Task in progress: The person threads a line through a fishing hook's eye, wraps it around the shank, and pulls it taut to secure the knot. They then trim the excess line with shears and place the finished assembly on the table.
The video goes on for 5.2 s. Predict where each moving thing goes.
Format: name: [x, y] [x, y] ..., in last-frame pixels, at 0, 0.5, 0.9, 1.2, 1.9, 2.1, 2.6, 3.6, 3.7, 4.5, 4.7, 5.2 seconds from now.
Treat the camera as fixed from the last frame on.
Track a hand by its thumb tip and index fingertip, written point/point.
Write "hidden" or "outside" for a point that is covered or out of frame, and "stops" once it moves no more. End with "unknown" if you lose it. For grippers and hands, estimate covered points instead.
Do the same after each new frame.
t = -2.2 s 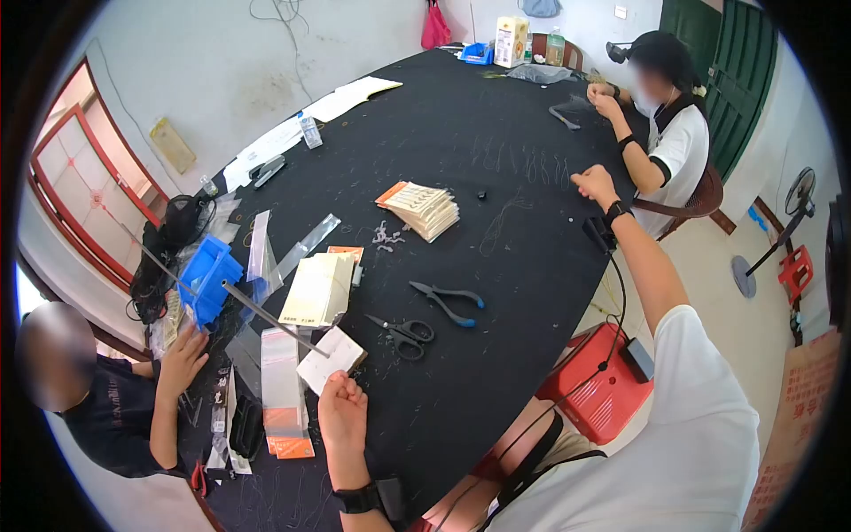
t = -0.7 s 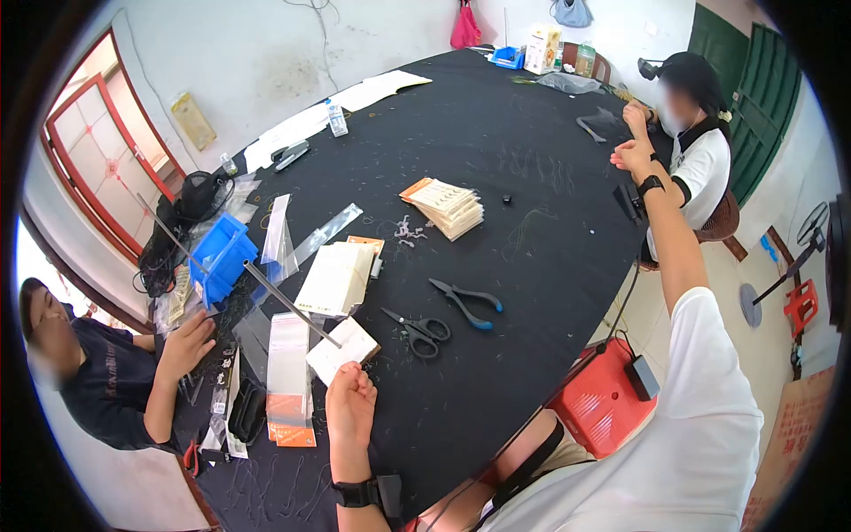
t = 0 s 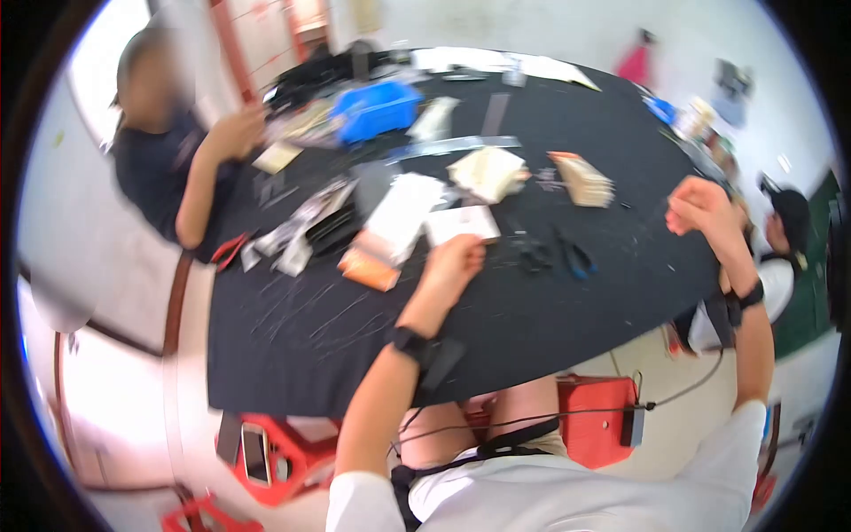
bunch of hooked fishing lines: hidden [218, 336] [227, 359] [288, 330] hidden hidden hidden hidden hidden hidden hidden hidden
bunch of hooked fishing lines: [675, 221] [675, 221] [675, 221] [675, 221] [675, 221] [675, 221] [675, 221] hidden hidden [521, 248] [519, 243] [504, 253]
left hand: [476, 239]/[477, 242] [469, 237]/[474, 246] [456, 251]/[462, 259] [477, 235]/[483, 245] [451, 240]/[462, 239] [471, 238]/[475, 243] [475, 238]/[477, 242] [476, 239]/[477, 242] [476, 239]/[476, 242] [512, 245]/[531, 270] [511, 245]/[527, 267] [496, 234]/[511, 247]
right hand: [674, 201]/[675, 205] [220, 321]/[229, 318] [238, 337]/[247, 336] [313, 307]/[319, 307] [382, 278]/[377, 270] [548, 239]/[544, 235] [678, 234]/[680, 242] [709, 216]/[707, 218] [709, 219]/[707, 220] [532, 240]/[528, 239] [534, 231]/[527, 231] [523, 230]/[507, 239]

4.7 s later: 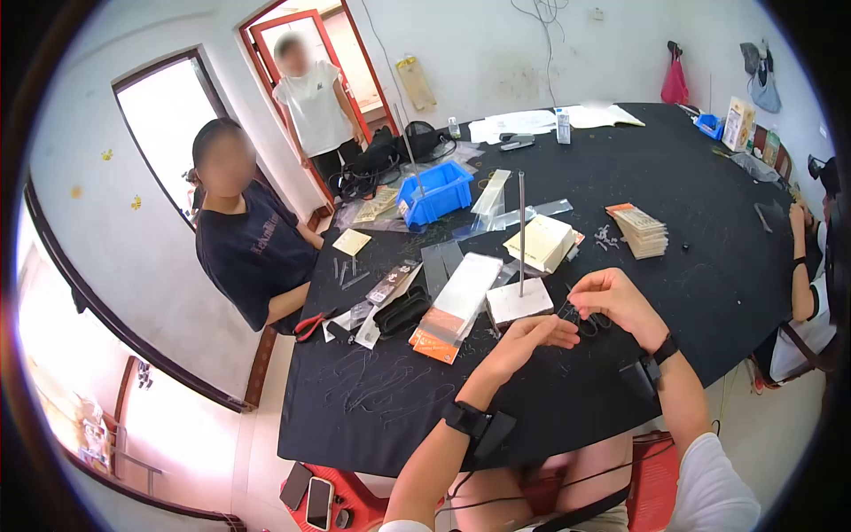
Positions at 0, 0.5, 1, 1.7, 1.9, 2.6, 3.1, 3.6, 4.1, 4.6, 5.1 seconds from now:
bunch of hooked fishing lines: [564, 310] [552, 321] [541, 331] [541, 334] [541, 334] [550, 315] stops
left hand: [553, 314]/[574, 332] [537, 305]/[555, 315] [521, 294]/[540, 299] [515, 291]/[534, 286] [516, 293]/[535, 286] [519, 299]/[541, 297] [542, 308]/[553, 305] [545, 309]/[550, 306] stops
right hand: [576, 297]/[571, 297] [569, 296]/[557, 306] [552, 335]/[539, 334] [547, 342]/[541, 332] [548, 338]/[543, 331] [558, 315]/[554, 315] [558, 313]/[553, 317] stops

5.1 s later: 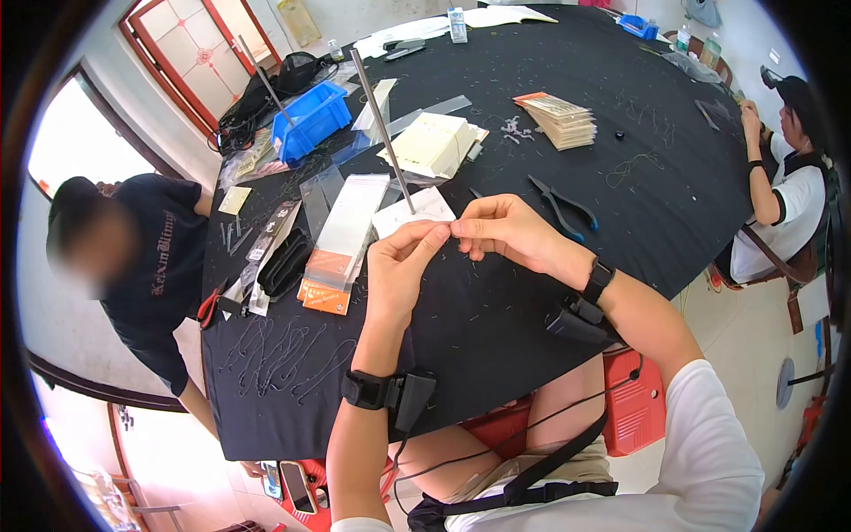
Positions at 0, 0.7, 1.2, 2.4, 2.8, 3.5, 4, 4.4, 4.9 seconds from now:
bunch of hooked fishing lines: [451, 229] [446, 230] [448, 227] [447, 229] [449, 231] [447, 231] [433, 274] [422, 256] [466, 250]
left hand: [442, 230]/[445, 224] [443, 238]/[442, 232] [439, 229]/[443, 222] [435, 226]/[441, 222] [434, 226]/[444, 224] [420, 222]/[434, 228] [358, 237]/[394, 182] [308, 223]/[325, 183] [454, 253]/[456, 239]
right hand: [460, 223]/[459, 231] [455, 227]/[458, 234] [459, 222]/[456, 229] [460, 227]/[452, 231] [461, 228]/[456, 232] [462, 226]/[459, 228] [452, 277]/[456, 279] [455, 264]/[459, 266] [477, 249]/[486, 248]

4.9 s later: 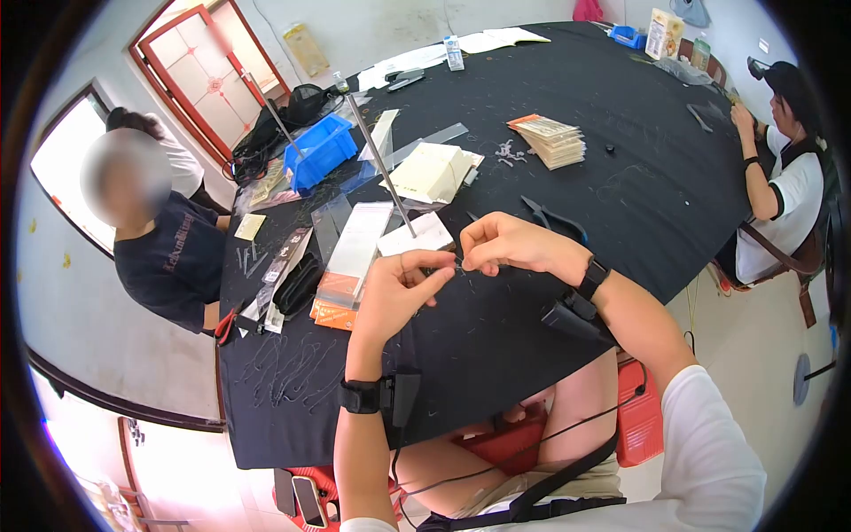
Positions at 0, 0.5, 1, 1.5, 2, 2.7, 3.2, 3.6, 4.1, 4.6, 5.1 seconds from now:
black scissors: [472, 217] [472, 217] [472, 217] [472, 217] [443, 246] [446, 242] [448, 240] [447, 245] [449, 245] [452, 244] [492, 241]
pliers with blue and black handles: [551, 218] [551, 218] [544, 215] [492, 217] [517, 207] stops
bunch of hooked fishing lines: [457, 267] [463, 271] [445, 254] [417, 239] [400, 235] [406, 234] [407, 235] [402, 235] stops
left hand: [446, 270]/[448, 258] [455, 276]/[455, 272] [438, 258]/[438, 257] [413, 246]/[414, 248] [394, 239]/[394, 240] [401, 240]/[401, 237] [402, 241]/[402, 239] [396, 242]/[397, 245] [400, 242]/[399, 240] [400, 243]/[399, 242] [395, 237]/[395, 236]
right hand: [467, 265]/[476, 265] [469, 264]/[474, 270] [551, 239]/[567, 228] [505, 208]/[499, 244] [479, 275]/[492, 264] [477, 270]/[488, 260] [477, 267]/[484, 256] [474, 271]/[483, 259] [476, 273]/[487, 261] [475, 272]/[485, 260] [516, 221]/[531, 221]

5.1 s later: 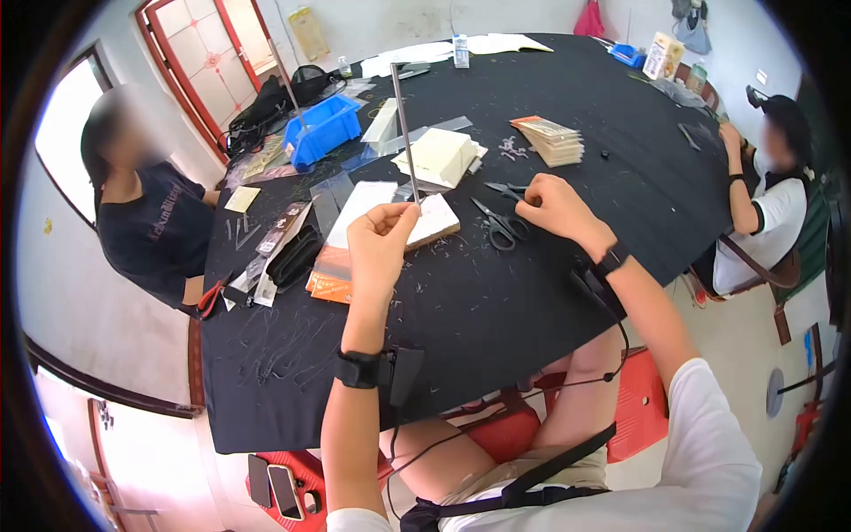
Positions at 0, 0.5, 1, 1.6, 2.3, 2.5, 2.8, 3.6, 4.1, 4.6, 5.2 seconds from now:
black scissors: [497, 223] [491, 220] [505, 224] [490, 233] [458, 220] [464, 217] [472, 216] [450, 236] [449, 236] [450, 236] [457, 216]
bunch of hooked fishing lines: [419, 202] [401, 214] [400, 213] [396, 218] [391, 221] [392, 219] [394, 218] [401, 217] [400, 216] [401, 215] [391, 225]
left hand: [414, 207]/[412, 207] [393, 221]/[399, 223] [394, 220]/[399, 219] [387, 222]/[389, 220] [380, 226]/[386, 224] [381, 224]/[386, 227] [384, 225]/[389, 223] [395, 222]/[398, 223] [395, 223]/[398, 222] [394, 223]/[399, 223] [385, 225]/[388, 230]
right hand: [522, 206]/[535, 208] [501, 237]/[518, 230] [514, 234]/[532, 217] [499, 236]/[502, 241] [463, 230]/[469, 244] [464, 219]/[474, 239] [465, 213]/[466, 243] [467, 252]/[481, 236] [467, 253]/[480, 238] [466, 255]/[480, 242] [462, 251]/[484, 232]

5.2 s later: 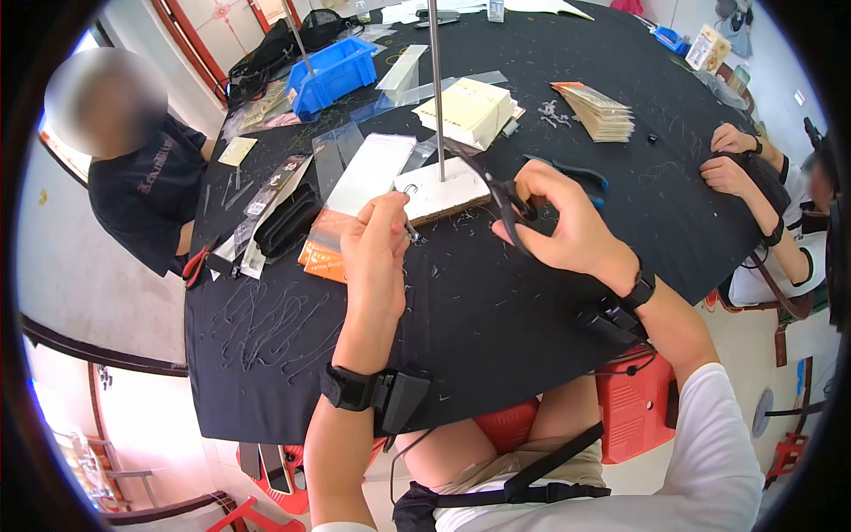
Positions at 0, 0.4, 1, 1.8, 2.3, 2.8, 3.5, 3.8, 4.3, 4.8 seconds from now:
black scissors: [495, 190] [505, 204] [516, 206] [521, 204] [520, 203] [521, 198] [510, 211] [512, 215] [521, 203] [509, 209]
bunch of hooked fishing lines: [408, 194] [450, 201] [489, 227] [494, 232] [487, 224] [465, 211] [486, 223] [495, 236] [480, 217] [485, 215]
left hand: [400, 195]/[404, 201] [430, 202]/[435, 206] [477, 226]/[476, 231] [483, 233]/[483, 237] [471, 222]/[474, 227] [451, 209]/[450, 208] [477, 224]/[475, 225] [488, 239]/[486, 239] [472, 220]/[471, 221] [477, 220]/[474, 220]
right hand: [499, 238]/[529, 217] [501, 225]/[510, 214] [501, 236]/[497, 219] [502, 232]/[498, 221] [500, 236]/[503, 225] [503, 231]/[511, 217] [501, 241]/[506, 220] [501, 247]/[505, 227] [504, 231]/[507, 215] [503, 236]/[504, 222]

